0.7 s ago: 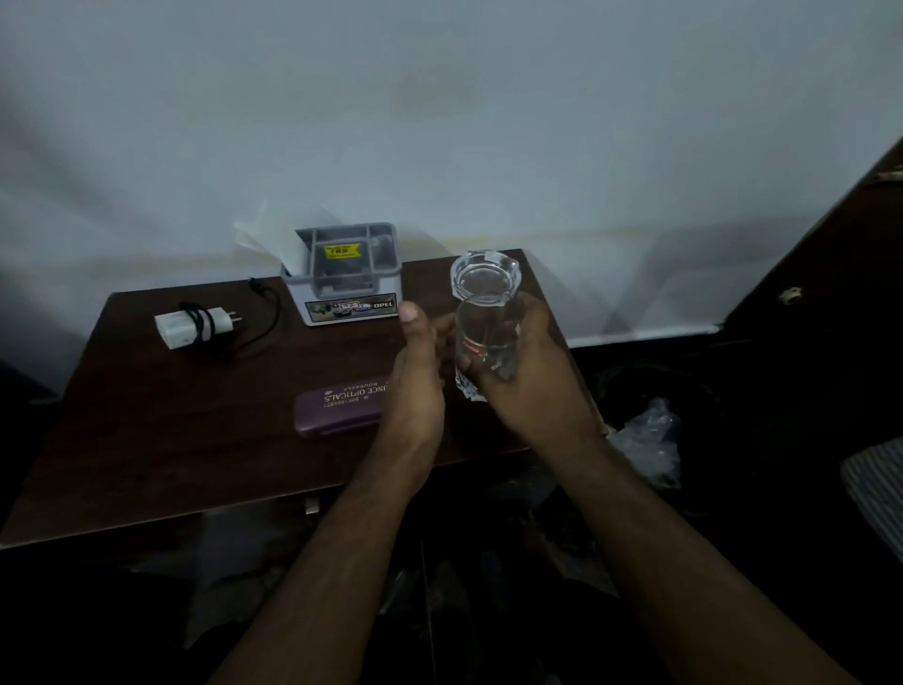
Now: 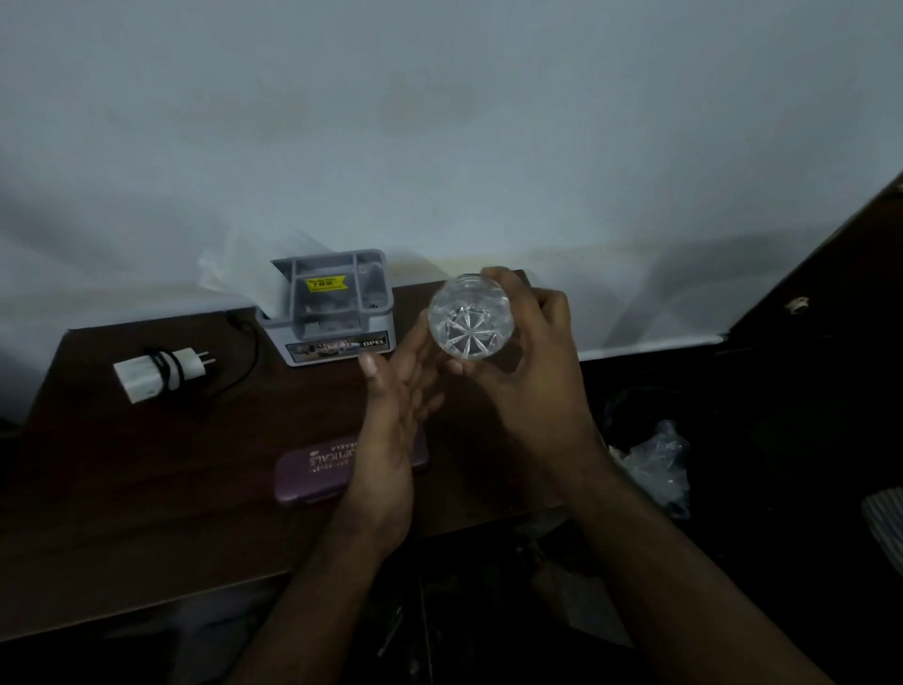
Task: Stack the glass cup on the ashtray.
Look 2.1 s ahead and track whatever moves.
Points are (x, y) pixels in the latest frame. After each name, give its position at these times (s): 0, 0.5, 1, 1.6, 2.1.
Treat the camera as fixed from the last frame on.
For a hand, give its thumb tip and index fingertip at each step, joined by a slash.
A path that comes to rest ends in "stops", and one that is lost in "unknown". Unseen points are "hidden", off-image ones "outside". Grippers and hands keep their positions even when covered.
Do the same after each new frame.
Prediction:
clear glass cup: (471, 319) (491, 256) (492, 266) stops
left hand: (364, 357)/(437, 315) (395, 280)/(459, 249) (408, 271)/(465, 247) (412, 276)/(461, 254) (402, 274)/(463, 260)
right hand: (454, 360)/(489, 272) (472, 281)/(527, 222) (473, 279)/(523, 228) (471, 284)/(521, 236) (479, 285)/(539, 219)

